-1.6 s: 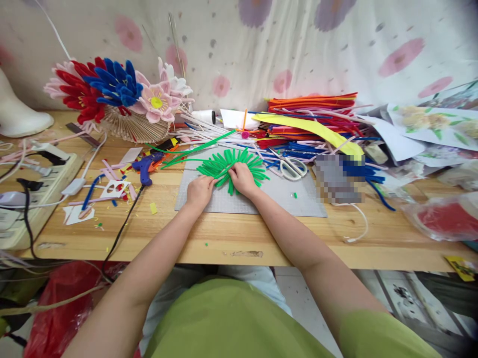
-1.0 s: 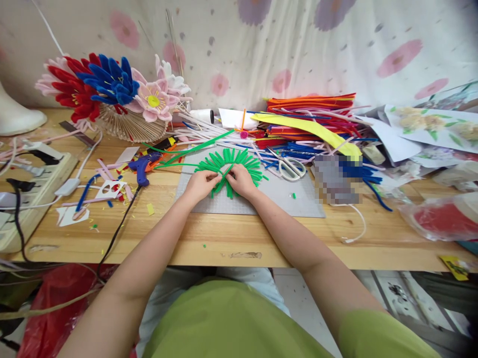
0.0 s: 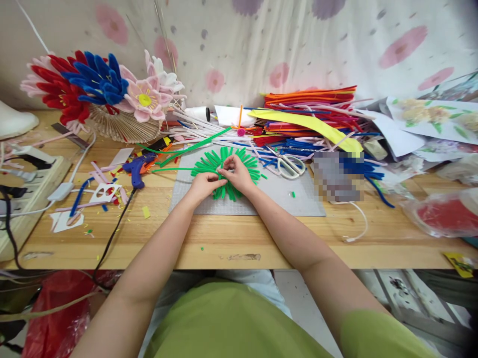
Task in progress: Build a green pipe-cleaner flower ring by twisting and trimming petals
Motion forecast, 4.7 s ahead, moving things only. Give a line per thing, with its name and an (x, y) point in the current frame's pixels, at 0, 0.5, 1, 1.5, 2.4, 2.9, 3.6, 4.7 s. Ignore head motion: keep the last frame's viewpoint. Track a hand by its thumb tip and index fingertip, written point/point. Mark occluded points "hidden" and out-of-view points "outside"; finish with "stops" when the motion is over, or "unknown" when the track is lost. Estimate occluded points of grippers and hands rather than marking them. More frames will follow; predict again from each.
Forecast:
left hand: (228, 181)/(219, 186) (225, 182)/(221, 182) (223, 177)/(219, 180) (219, 178)/(215, 178) (220, 180)/(216, 178) (218, 180)/(212, 173) (216, 178)/(213, 170) (219, 176)/(217, 176)
right hand: (218, 170)/(225, 164) (219, 172)/(226, 171) (219, 174)/(216, 175) stops

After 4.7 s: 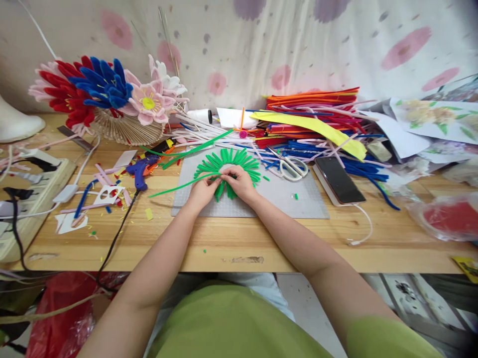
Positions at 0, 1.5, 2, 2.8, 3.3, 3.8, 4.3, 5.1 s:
left hand: (222, 178)/(220, 178) (222, 180)/(224, 172) (224, 183)/(223, 176) (227, 185)/(224, 177) (220, 182)/(224, 178) (217, 181)/(220, 179) (217, 184)/(214, 187) (205, 174)/(207, 166)
right hand: (221, 176)/(219, 176) (224, 177)/(220, 180) (220, 178)/(222, 182) (225, 174)/(226, 177) (223, 183)/(221, 175) (221, 183)/(221, 173) (220, 187)/(219, 180) (257, 161)/(253, 157)

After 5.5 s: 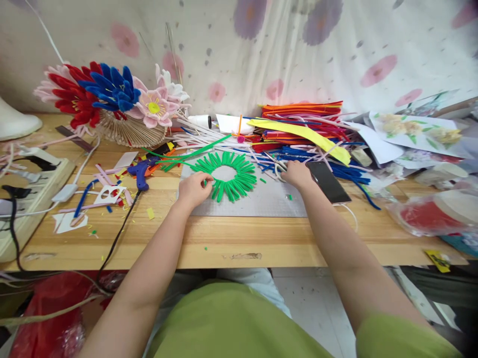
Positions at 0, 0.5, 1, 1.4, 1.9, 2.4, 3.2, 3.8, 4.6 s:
white-handled scissors: (282, 170) (309, 173) (248, 181) (236, 182) (236, 181) (240, 182) (230, 176) (241, 175) (226, 173)
left hand: (209, 182)/(212, 182) (216, 186)/(214, 182) (212, 183)/(205, 177) (211, 183)/(205, 177) (211, 186)/(208, 181) (209, 184)/(207, 179) (211, 179)/(208, 181) (205, 175)/(202, 175) (209, 176)/(205, 178)
right hand: (284, 174)/(286, 169) (299, 177)/(306, 171) (244, 181)/(246, 192) (229, 179)/(238, 194) (231, 176)/(237, 194) (236, 179)/(241, 196) (228, 164)/(231, 188) (235, 164)/(243, 183) (223, 163)/(226, 181)

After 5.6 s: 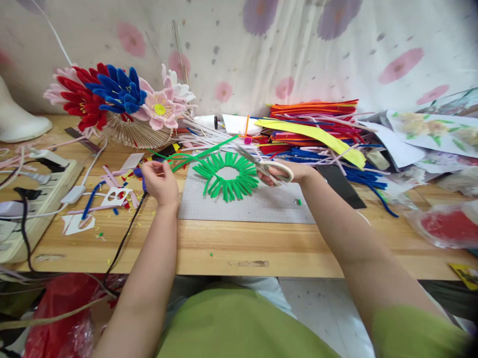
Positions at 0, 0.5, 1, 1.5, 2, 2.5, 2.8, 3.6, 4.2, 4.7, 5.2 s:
white-handled scissors: (267, 169) (286, 171) (289, 174) (293, 175) stops
green pipe cleaner: (181, 158) (181, 158) (181, 158) (181, 158) (181, 158) (181, 158) (181, 158) (188, 151) (197, 130) (229, 174) (240, 175)
left hand: (166, 164)/(160, 166) (219, 178)/(221, 174) (221, 190)/(221, 189) (222, 193)/(219, 187) (227, 194)/(222, 185) (225, 193)/(224, 185) (223, 193)/(224, 184) (189, 160)/(190, 154) (183, 141)/(185, 137) (221, 177)/(220, 184) (229, 182)/(227, 184)
right hand: (267, 172)/(259, 178) (286, 174)/(288, 168) (292, 171)/(291, 163) (221, 202)/(222, 178) (223, 205)/(222, 180) (224, 203)/(223, 179) (226, 198)/(223, 180) (243, 171)/(241, 169) (248, 170)/(245, 162) (249, 172)/(244, 171) (255, 169)/(256, 177)

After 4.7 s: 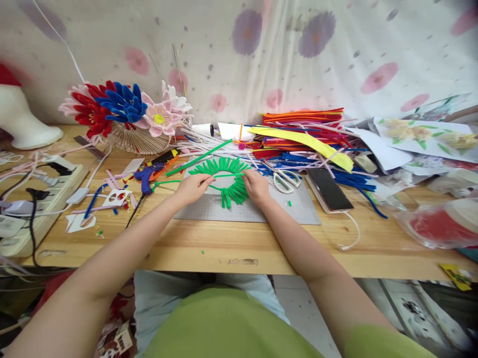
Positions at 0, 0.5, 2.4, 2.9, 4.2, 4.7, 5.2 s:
green pipe-cleaner petal ring: (221, 180) (221, 180) (201, 182) (208, 177) stops
green pipe cleaner: (220, 176) (231, 177) (281, 191) (278, 194) (257, 196) (234, 196) (211, 195)
left hand: (213, 179)/(214, 186) (222, 184)/(221, 186) (177, 167)/(175, 163) (218, 186)/(216, 188) (223, 182)/(218, 180) (218, 184)/(222, 184) (224, 178)/(220, 182)
right hand: (241, 175)/(237, 174) (246, 172)/(249, 179) (243, 177)/(245, 175) (244, 174)/(240, 173) (226, 187)/(225, 186) stops

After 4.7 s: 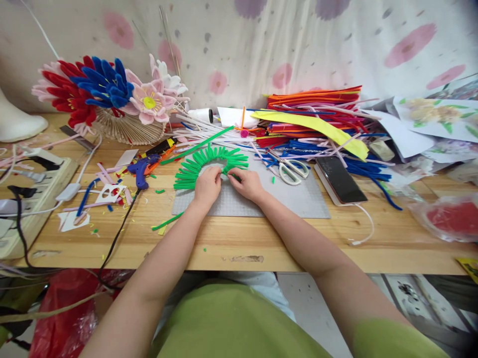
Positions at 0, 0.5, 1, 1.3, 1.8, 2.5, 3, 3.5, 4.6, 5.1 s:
green pipe cleaner: (236, 190) (211, 190) hidden hidden hidden hidden hidden hidden (273, 194) hidden
left hand: (219, 177)/(223, 177) (226, 170)/(221, 175) (228, 174)/(223, 181) (226, 175)/(222, 182) (224, 174)/(223, 179) (224, 179)/(224, 176) (225, 178)/(225, 175) (224, 178)/(222, 176) (227, 183)/(225, 184) (226, 181)/(224, 183)
right hand: (229, 177)/(226, 176) (229, 177)/(225, 178) (230, 180)/(227, 182) (228, 183)/(229, 190) (229, 182)/(229, 185) (229, 178)/(228, 181) (231, 177)/(225, 175) stops

